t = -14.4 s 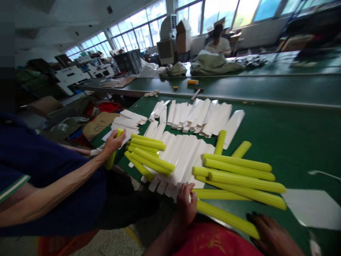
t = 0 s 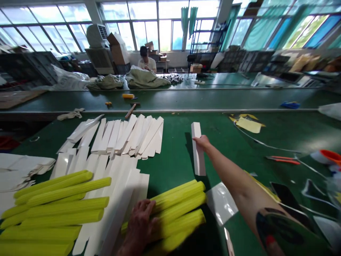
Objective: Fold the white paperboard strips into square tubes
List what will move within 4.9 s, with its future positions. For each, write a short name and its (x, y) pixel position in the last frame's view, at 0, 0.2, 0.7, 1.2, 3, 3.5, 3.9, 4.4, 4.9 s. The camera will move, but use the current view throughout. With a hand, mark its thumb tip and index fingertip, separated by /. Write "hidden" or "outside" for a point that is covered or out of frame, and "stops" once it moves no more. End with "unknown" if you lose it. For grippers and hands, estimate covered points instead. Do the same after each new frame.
white paperboard tube box: (198, 149) (194, 150) (215, 180) (228, 179) stops
yellow ribbed candle: hidden hidden hidden hidden (214, 184) (196, 178) (200, 171) (296, 145) (285, 98)
white paperboard tube box: hidden hidden hidden hidden (185, 172) (175, 185) (181, 163) (173, 158) (171, 160)
glossy white sheet: (222, 203) (222, 203) (222, 203) (233, 213) outside stops
left hand: (150, 218)/(156, 204) (150, 217)/(155, 201) (150, 213)/(152, 202) (151, 211)/(152, 203) (164, 158)/(161, 162) (159, 174)/(170, 163) (190, 195)/(180, 154) (188, 170)/(169, 156) (188, 171)/(165, 159)
right hand: (194, 138)/(196, 138) (190, 147)/(194, 144) (205, 166)/(210, 168) (220, 211)/(217, 195) (190, 195)/(194, 164) (179, 188)/(181, 172) (192, 170)/(191, 157) unknown

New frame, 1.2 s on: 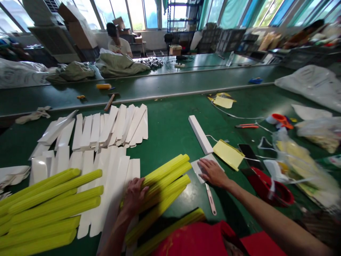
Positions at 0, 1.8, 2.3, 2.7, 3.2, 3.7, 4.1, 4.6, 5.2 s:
yellow ribbed candle: hidden (188, 147) (176, 147) (178, 141) (221, 90) (210, 53) (183, 30) (173, 66) (147, 141)
white paperboard tube box: hidden (168, 146) (159, 157) (162, 139) (156, 137) (154, 138) (154, 140) (156, 139) (146, 142)
glossy white sheet: (207, 168) (214, 199) stops
left hand: (145, 187)/(146, 181) (149, 140)/(148, 144) (143, 150)/(154, 142) (172, 162)/(161, 132) (170, 144)/(153, 136) (169, 143)/(148, 139) (173, 144)/(150, 139) (167, 143)/(152, 141) (159, 147)/(135, 139)
right hand: (202, 173)/(199, 162) (170, 160)/(173, 137) (162, 158)/(163, 146) (172, 141)/(171, 133) (274, 39)/(247, 54) (173, 72)/(183, 76) (134, 81)/(151, 81) (133, 96)/(150, 105) (154, 134)/(144, 135)

